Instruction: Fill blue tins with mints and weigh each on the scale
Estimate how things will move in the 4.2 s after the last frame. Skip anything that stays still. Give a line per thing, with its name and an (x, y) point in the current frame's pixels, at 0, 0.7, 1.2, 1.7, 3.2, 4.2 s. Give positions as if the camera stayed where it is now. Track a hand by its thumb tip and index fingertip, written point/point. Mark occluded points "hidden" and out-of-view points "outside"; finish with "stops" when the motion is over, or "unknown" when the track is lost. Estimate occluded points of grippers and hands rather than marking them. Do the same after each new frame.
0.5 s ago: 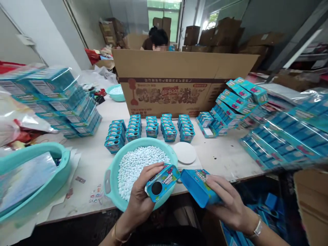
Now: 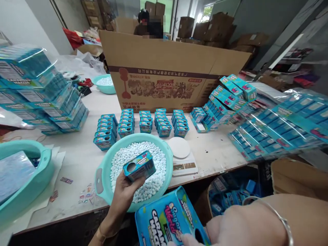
blue mint tin: (140, 167) (141, 171) (139, 174) (135, 177) (134, 153) (135, 153)
blue mint tin: (172, 222) (173, 195) (145, 192) (148, 178) (136, 158) (137, 160)
left hand: (146, 175)/(142, 166) (138, 169)/(141, 164) unknown
right hand: (187, 214)/(165, 213) (190, 218)/(183, 234) (167, 212)/(162, 215) (154, 193)/(144, 153) (142, 139)/(141, 144) (141, 142)/(142, 141)

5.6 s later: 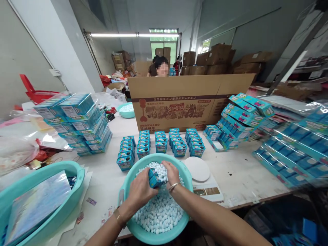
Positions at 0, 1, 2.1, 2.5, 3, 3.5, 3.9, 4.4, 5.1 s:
blue mint tin: (154, 175) (156, 173) (147, 178) (149, 180) (153, 177) (155, 175) (140, 178) (144, 180) (154, 179)
blue mint tin: (156, 181) (158, 182) (144, 191) (149, 191) (155, 186) (157, 184) (139, 191) (142, 193) (155, 190)
left hand: (154, 186)/(151, 170) (158, 187)/(153, 168) (150, 200)/(146, 173) (147, 199)/(145, 175) (156, 191)/(150, 172) (157, 189)/(153, 171) (145, 195)/(139, 172) (147, 200)/(142, 174) (155, 198)/(150, 175)
right hand: (162, 161)/(162, 163) (165, 152)/(159, 160) (158, 197)/(158, 192) (157, 177)/(160, 178) (163, 161)/(159, 163) (161, 164)/(156, 163) (160, 194)/(158, 183) (158, 186)/(161, 188) (172, 156)/(172, 160)

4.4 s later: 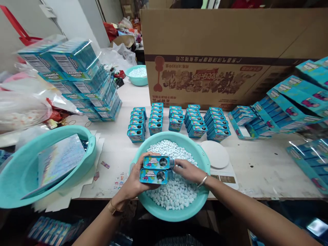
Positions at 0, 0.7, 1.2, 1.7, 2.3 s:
blue mint tin: (156, 163) (167, 159) (163, 154) (165, 157) (167, 155)
blue mint tin: (154, 176) (167, 169) (163, 165) (166, 169) (168, 166)
left hand: (160, 184)/(154, 155) (167, 181)/(164, 157) (171, 180)/(163, 152) (166, 177)/(164, 153) (174, 174)/(164, 145)
right hand: (170, 168)/(173, 170) (195, 143)/(192, 146) (194, 147)/(184, 138) (171, 188)/(170, 148) (170, 181)/(159, 148)

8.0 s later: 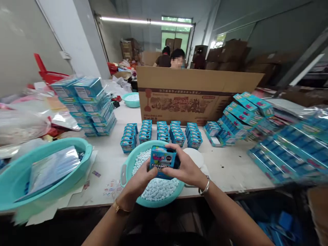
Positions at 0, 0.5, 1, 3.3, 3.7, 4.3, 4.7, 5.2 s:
blue mint tin: (161, 157) (154, 180) (165, 182) hidden (120, 162) (152, 163) (153, 159) (150, 160)
blue mint tin: (164, 163) (180, 169) (193, 164) hidden (126, 169) (153, 169) (154, 164) (151, 166)
left hand: (159, 169)/(163, 158) (155, 183)/(158, 167) (170, 192)/(165, 177) unknown
right hand: (163, 171)/(165, 148) (187, 168)/(191, 155) (188, 164)/(184, 160) (147, 177)/(143, 171) (150, 174)/(148, 173) (159, 155)/(159, 153) (161, 146)/(162, 148) (159, 146)/(158, 147)

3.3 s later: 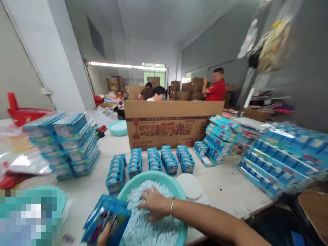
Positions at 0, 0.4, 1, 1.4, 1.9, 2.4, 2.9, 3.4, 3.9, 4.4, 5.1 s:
blue mint tin: hidden (108, 208) (148, 201) (148, 194) (145, 197) (147, 198) (148, 193) (148, 199) (148, 195) (146, 194) (140, 196)
blue mint tin: hidden (116, 217) (150, 208) (150, 201) (147, 206) (148, 206) (149, 203) (150, 207) (149, 203) (147, 203) (141, 207)
right hand: (142, 223)/(137, 214) (146, 218)/(143, 216) (155, 187)/(155, 185) (157, 176)/(157, 178) (154, 177)/(153, 178) (153, 180)/(152, 181) (156, 179)/(150, 183) (152, 184)/(152, 186) (155, 173)/(154, 175) (155, 175)/(153, 179) (160, 174)/(153, 177)

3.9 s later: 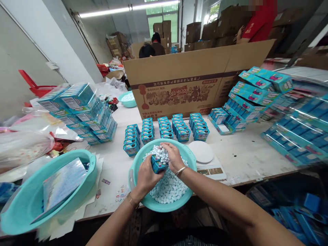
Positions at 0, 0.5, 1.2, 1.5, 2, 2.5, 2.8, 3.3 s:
blue mint tin: (158, 161) (156, 160) (152, 164) (155, 166) (153, 191) (154, 187) (152, 174) (161, 166)
blue mint tin: (160, 167) (158, 167) (153, 173) (157, 179) (154, 215) (155, 212) (153, 191) (164, 175)
left hand: (161, 168)/(152, 155) (161, 171)/(154, 156) (159, 174)/(149, 158) (159, 173)/(149, 157) (155, 179)/(147, 160) (152, 181)/(145, 161) (154, 182)/(143, 162) (161, 177)/(153, 160)
right hand: (163, 143)/(162, 145) (163, 145)/(161, 148) (168, 144)/(162, 146) (167, 144)/(158, 147) (179, 143)/(169, 145) (170, 163)/(167, 160) (168, 178)/(167, 177) (165, 148)/(166, 150)

